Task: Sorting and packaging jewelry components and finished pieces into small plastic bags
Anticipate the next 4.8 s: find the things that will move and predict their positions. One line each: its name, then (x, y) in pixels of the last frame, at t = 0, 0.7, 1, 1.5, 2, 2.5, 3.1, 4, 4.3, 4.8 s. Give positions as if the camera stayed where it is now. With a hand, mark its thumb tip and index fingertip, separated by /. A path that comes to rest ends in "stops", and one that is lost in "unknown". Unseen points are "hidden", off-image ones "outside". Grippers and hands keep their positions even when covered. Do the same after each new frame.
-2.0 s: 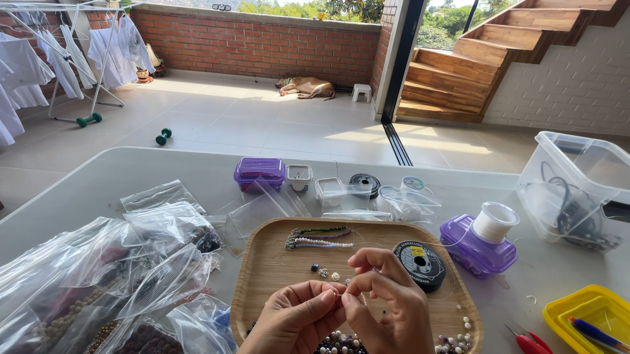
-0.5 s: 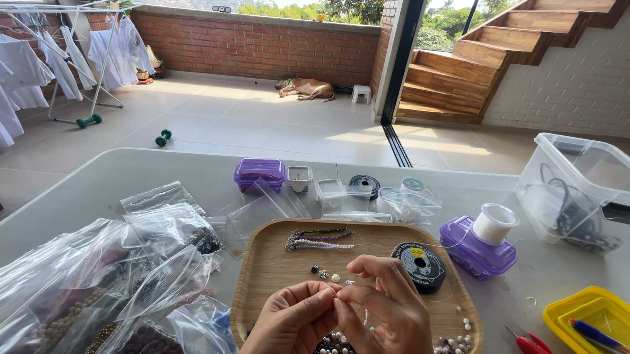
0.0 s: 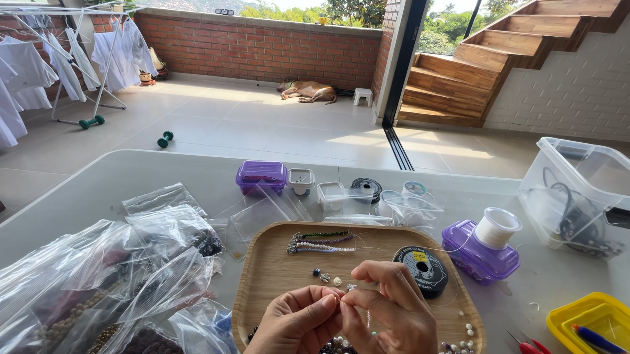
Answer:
pink beaded bracelet with charms on clear cord: (368, 318) (368, 320) (353, 288) (355, 287) (369, 283) (360, 281) hidden hidden hidden hidden
left hand: (332, 300)/(339, 298) (333, 301)/(338, 298) (332, 301)/(334, 299) (333, 299)/(340, 298) (344, 289)/(344, 296) (337, 292)/(340, 296) (340, 296)/(343, 300) stops
right hand: (348, 295)/(344, 305) (347, 294)/(343, 305) (338, 297)/(341, 298) (337, 300)/(344, 296) (349, 299)/(351, 291) (350, 297)/(349, 297) (354, 296)/(352, 300) stops

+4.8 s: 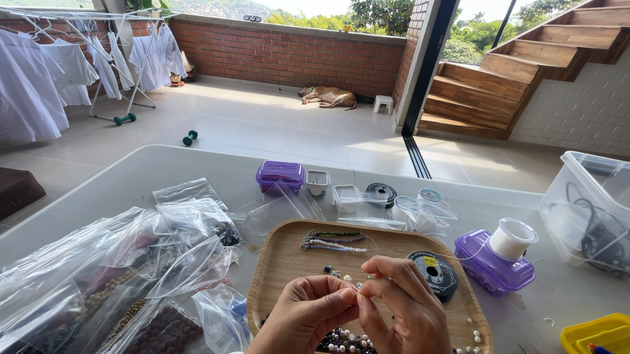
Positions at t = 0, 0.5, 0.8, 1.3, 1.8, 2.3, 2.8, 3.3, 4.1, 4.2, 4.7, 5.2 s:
pink beaded bracelet with charms on clear cord: hidden hidden hidden (370, 279) (370, 300) (368, 313) (369, 304) (370, 301) hidden hidden hidden hidden
left hand: (351, 292)/(354, 296) (351, 293)/(355, 297) (353, 293)/(354, 297) (350, 290)/(353, 293) (385, 252)/(382, 258) (374, 269)/(366, 269) (290, 291)/(288, 294) (295, 282)/(291, 291) (349, 281)/(354, 279) (351, 284)/(357, 279) (353, 288)/(358, 283) (353, 287)/(356, 288)
right hand: (363, 291)/(362, 296) (365, 292)/(361, 296) (364, 293)/(361, 296) (357, 296)/(355, 291) (380, 277)/(380, 283) (378, 277)/(370, 271) (366, 282)/(363, 279) (363, 284)/(360, 286) (362, 289)/(364, 298) stops

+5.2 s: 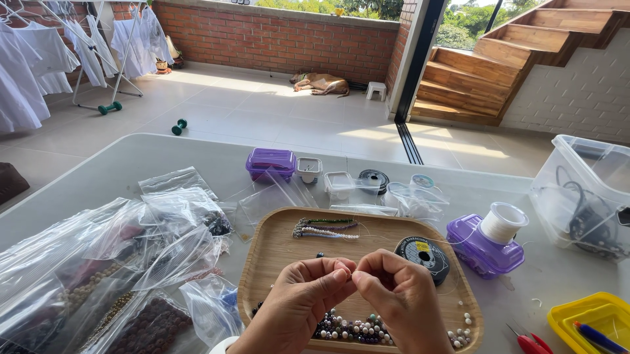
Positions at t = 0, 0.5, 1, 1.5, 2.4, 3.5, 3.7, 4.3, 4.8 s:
pink beaded bracelet with charms on clear cord: hidden hidden hidden hidden hidden (352, 284) (371, 288) (377, 278) (380, 287)
left hand: (346, 273)/(350, 274) (344, 272)/(349, 271) (346, 273)/(348, 277) (346, 273)/(347, 276) (348, 274)/(351, 275) (348, 268)/(344, 278) (370, 246)/(367, 255) (400, 211)/(395, 217) (396, 241)/(394, 241)
right hand: (356, 276)/(355, 285) (355, 277)/(357, 286) (355, 275)/(352, 282) (355, 275)/(355, 283) (356, 278)/(356, 287) (348, 276)/(346, 273) (372, 262)/(371, 263) (395, 246)/(395, 235) (381, 246)/(378, 244)

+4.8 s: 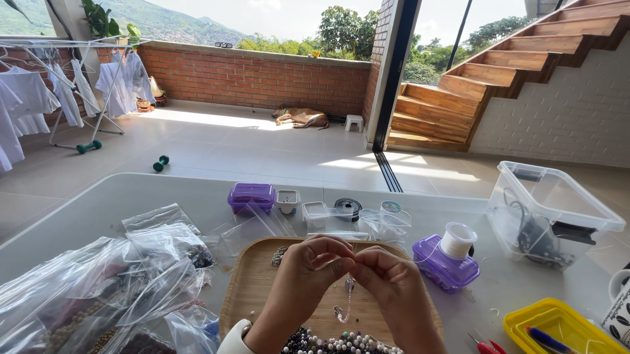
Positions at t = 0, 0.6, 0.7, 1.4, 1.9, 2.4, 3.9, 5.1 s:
pink beaded bracelet with charms on clear cord: (345, 303) (343, 316) (343, 315) (348, 299) (344, 301) (346, 303) (345, 313) (340, 310)
left hand: (356, 261)/(355, 261) (344, 266)/(343, 266) (344, 264)/(344, 263) (338, 261)/(337, 268) (332, 256)/(332, 262) (344, 271)/(348, 267) (342, 277)/(337, 296) (344, 276)/(342, 287)
right hand: (346, 267)/(344, 265) (339, 276)/(335, 271) (337, 275)/(334, 274) (359, 262)/(357, 258) (355, 261)/(358, 252) (348, 271)/(346, 269) (343, 278)/(335, 273) (339, 283)/(338, 282)

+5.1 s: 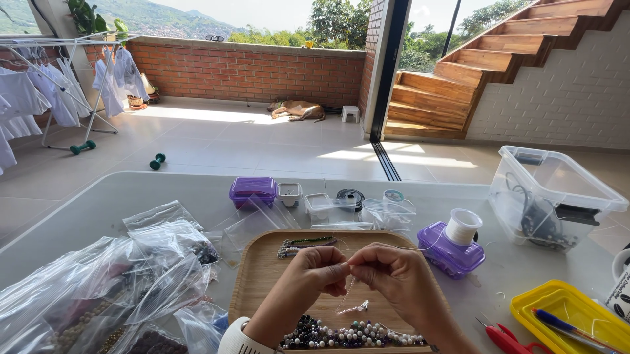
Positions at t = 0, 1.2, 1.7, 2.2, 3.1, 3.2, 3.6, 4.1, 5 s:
pink beaded bracelet with charms on clear cord: (351, 298) (354, 291) (353, 291) (351, 295) (352, 289) (352, 290) (355, 291) (357, 295) (364, 295)
left hand: (354, 264)/(352, 275) (323, 242)/(326, 248) (338, 249)/(338, 260) (356, 267)/(357, 276) (355, 261)/(357, 261) (358, 261)/(357, 261) (360, 262)/(360, 267) (357, 263)/(360, 264) (359, 263)/(353, 269)
right hand: (349, 271)/(348, 270) (358, 260)/(358, 264) (364, 256)/(362, 254) (354, 269)/(351, 267) (361, 260)/(355, 259) (361, 260)/(357, 259) (364, 258)/(359, 258) (363, 258)/(358, 258) (362, 267)/(357, 265)

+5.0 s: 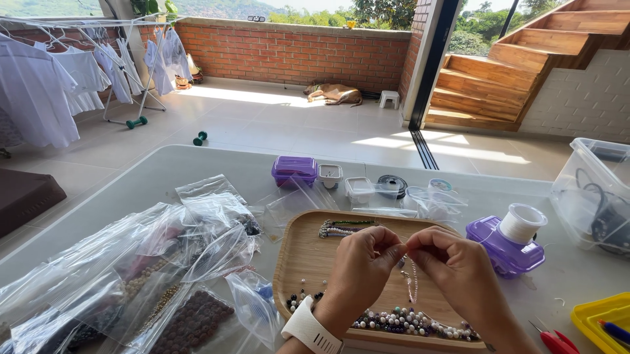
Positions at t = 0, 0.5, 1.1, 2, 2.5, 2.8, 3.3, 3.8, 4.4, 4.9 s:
pink beaded bracelet with charms on clear cord: (411, 281) (410, 280) (392, 267) (396, 258) (385, 285) (389, 280) (396, 271) (403, 263) stops
left hand: (407, 248)/(401, 254) (407, 247)/(400, 257) (376, 227)/(376, 238) (398, 237)/(395, 246) (398, 232)/(401, 236) (414, 249)/(412, 247) (403, 254)/(399, 228) (406, 248)/(402, 242) (404, 249)/(396, 218) (401, 245)/(409, 229)
right hand: (409, 253)/(404, 250) (407, 254)/(403, 249) (401, 255)/(399, 258) (391, 267)/(389, 235) (410, 244)/(408, 246) (427, 232)/(421, 235) (405, 253)/(398, 243) (416, 242)/(411, 246) (421, 242)/(419, 223) (403, 256)/(400, 259)

